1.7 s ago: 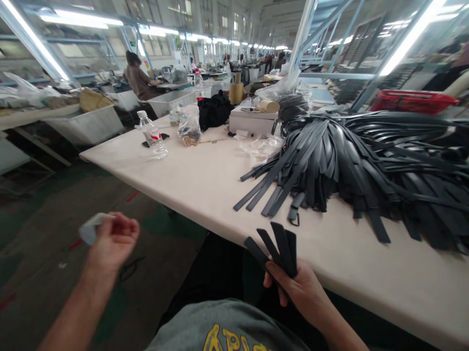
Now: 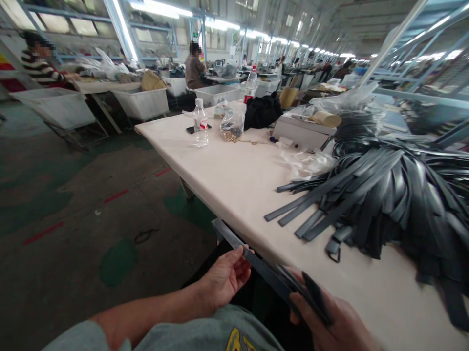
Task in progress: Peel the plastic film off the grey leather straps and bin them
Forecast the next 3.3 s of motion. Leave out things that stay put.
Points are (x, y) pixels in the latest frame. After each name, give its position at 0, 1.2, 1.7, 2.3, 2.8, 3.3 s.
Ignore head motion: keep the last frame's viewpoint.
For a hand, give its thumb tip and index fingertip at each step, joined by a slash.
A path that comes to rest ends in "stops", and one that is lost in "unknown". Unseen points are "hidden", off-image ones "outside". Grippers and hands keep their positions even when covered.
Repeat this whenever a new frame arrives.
bunch of dark grey leather straps: (297, 291) (291, 281) (299, 288) (277, 290) (321, 348) (332, 287)
clear plastic film sleeve: (231, 238) (241, 250) (240, 250) (242, 255) (243, 285) (211, 252)
left hand: (241, 248)/(244, 250) (254, 262)/(255, 265) (249, 255)/(252, 259) (251, 264)/(255, 268) (212, 229)/(221, 231) (219, 216)/(226, 214)
right hand: (281, 287)/(273, 267) (280, 280)/(272, 259) (291, 288)/(285, 268) (277, 288)/(266, 272) (295, 350)/outside (303, 281)/(286, 272)

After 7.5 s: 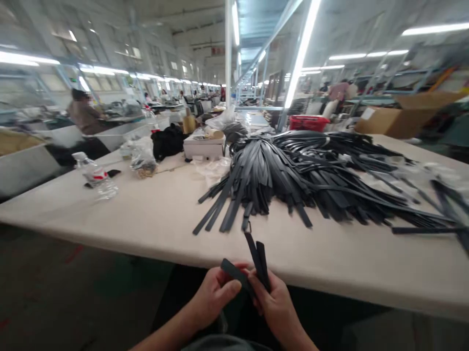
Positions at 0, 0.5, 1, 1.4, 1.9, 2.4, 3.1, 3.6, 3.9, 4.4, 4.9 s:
bunch of dark grey leather straps: (254, 271) (265, 243) (273, 223) (275, 224) (209, 225) (202, 229) (221, 227) (211, 261) (197, 291) (205, 288) (202, 293)
clear plastic film sleeve: hidden hidden (215, 170) (212, 198) (193, 283) (193, 285) (146, 220) (31, 323) (133, 288) (150, 282) (156, 281)
left hand: (242, 281)/(250, 269) (213, 205)/(217, 211) (214, 180)/(216, 182) (211, 208)/(213, 214) (201, 263)/(204, 263) (198, 288)/(207, 293) (92, 237)/(91, 260) (37, 320)/(40, 320) (139, 285)/(136, 286) (155, 278)/(153, 285) (157, 277)/(157, 279)

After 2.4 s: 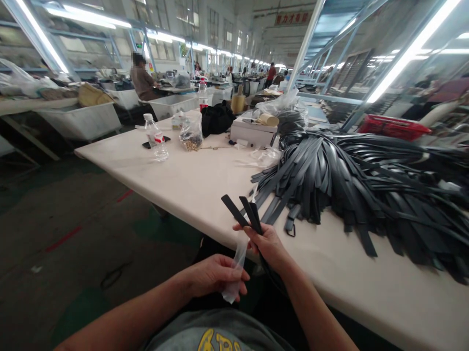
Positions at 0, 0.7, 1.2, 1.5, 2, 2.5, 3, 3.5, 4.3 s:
bunch of dark grey leather straps: (251, 218) (271, 223) (255, 253) (236, 274) (241, 273) (236, 276) (231, 278) stops
clear plastic film sleeve: (236, 268) (210, 194) (111, 243) (179, 246) (192, 248) (196, 248) stops
left hand: (243, 274)/(247, 280) (168, 196)/(165, 216) (114, 243)/(117, 244) (183, 246)/(181, 246) (197, 245)/(195, 251) (196, 244)/(197, 246) (199, 243)/(198, 246) stops
right hand: (243, 226)/(236, 229) (266, 221)/(251, 224) (249, 255)/(245, 273) (235, 279)/(234, 296) (240, 279)/(237, 292) (239, 284)/(235, 288) (236, 284)/(233, 289) (239, 286)/(236, 293) (236, 281)/(235, 288)

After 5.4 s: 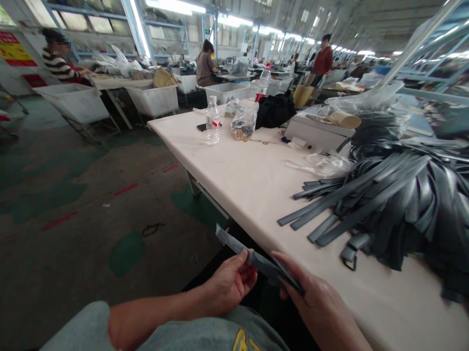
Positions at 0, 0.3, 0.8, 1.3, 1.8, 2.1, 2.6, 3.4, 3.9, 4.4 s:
bunch of dark grey leather straps: (277, 271) (268, 264) (271, 268) (260, 263) (261, 259) (261, 265) (264, 264) (276, 298) (327, 337) (375, 335)
clear plastic film sleeve: (233, 243) (232, 242) (232, 242) (231, 243) (235, 245) (238, 246) (243, 249) (246, 256) (252, 269) (220, 278)
left hand: (245, 251)/(247, 253) (244, 250)/(246, 252) (247, 251)/(249, 251) (258, 258)/(258, 257) (249, 251)/(251, 252) (260, 265)/(261, 263) (261, 268)/(263, 268) (251, 260)/(257, 262) (222, 224)/(232, 225) (237, 218)/(243, 217)
right hand: (282, 282)/(268, 253) (274, 271)/(263, 246) (274, 275)/(264, 252) (276, 277)/(266, 252) (273, 269)/(264, 246) (278, 278)/(265, 250) (277, 276)/(267, 252) (284, 302)/(275, 289) (315, 334)/(308, 331) (354, 323)/(335, 313)

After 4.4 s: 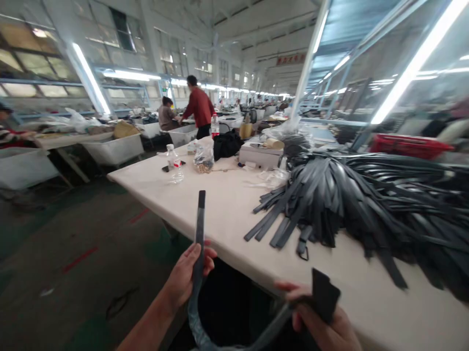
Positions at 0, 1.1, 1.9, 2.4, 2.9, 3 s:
clear plastic film sleeve: (195, 312) outside hidden hidden hidden hidden
left hand: (203, 244)/(209, 242) outside (318, 349)/(307, 334) (313, 343)/(300, 332) unknown

